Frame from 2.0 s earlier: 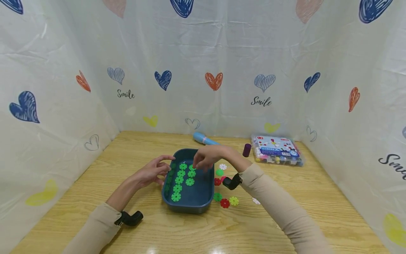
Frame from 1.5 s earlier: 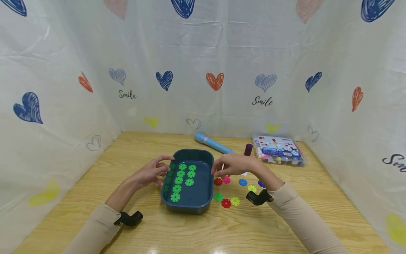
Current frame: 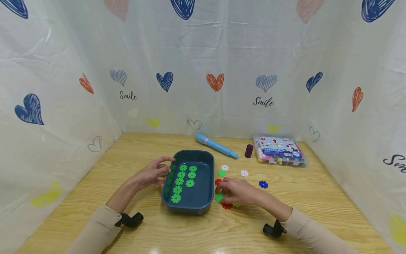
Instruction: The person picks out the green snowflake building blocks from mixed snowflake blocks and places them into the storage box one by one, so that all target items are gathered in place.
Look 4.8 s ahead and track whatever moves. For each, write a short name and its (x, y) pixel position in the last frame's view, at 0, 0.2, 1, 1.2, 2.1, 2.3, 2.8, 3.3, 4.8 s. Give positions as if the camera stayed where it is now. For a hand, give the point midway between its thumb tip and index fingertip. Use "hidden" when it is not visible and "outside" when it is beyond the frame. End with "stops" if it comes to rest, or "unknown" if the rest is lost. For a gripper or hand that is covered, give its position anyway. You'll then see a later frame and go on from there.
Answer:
green snowflake block: (219, 198) (219, 198) (224, 196) (225, 195) (227, 183) (225, 178) (213, 170) (200, 171) (187, 189)
right hand: (217, 200) (217, 201) (221, 200) (222, 198) (224, 181) (222, 177) (209, 169) (196, 169) (182, 188)

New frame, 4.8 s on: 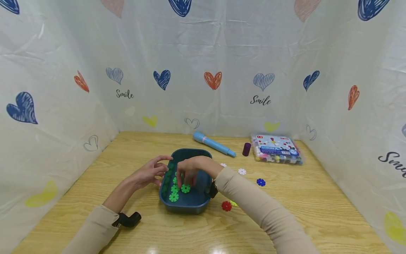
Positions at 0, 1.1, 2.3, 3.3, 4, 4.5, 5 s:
green snowflake block: (220, 172) (220, 172) (220, 172) (220, 172) (220, 171) (221, 169) (223, 160)
right hand: (180, 187) (191, 167) (221, 170) (219, 174) (219, 173) (220, 169) (222, 159)

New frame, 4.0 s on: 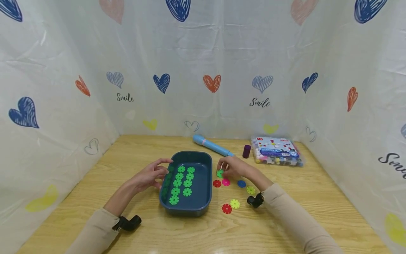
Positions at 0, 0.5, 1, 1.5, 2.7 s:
green snowflake block: (219, 174) (221, 171) (223, 162) (218, 158) (189, 180)
right hand: (219, 175) (220, 171) (222, 161) (215, 158) (184, 180)

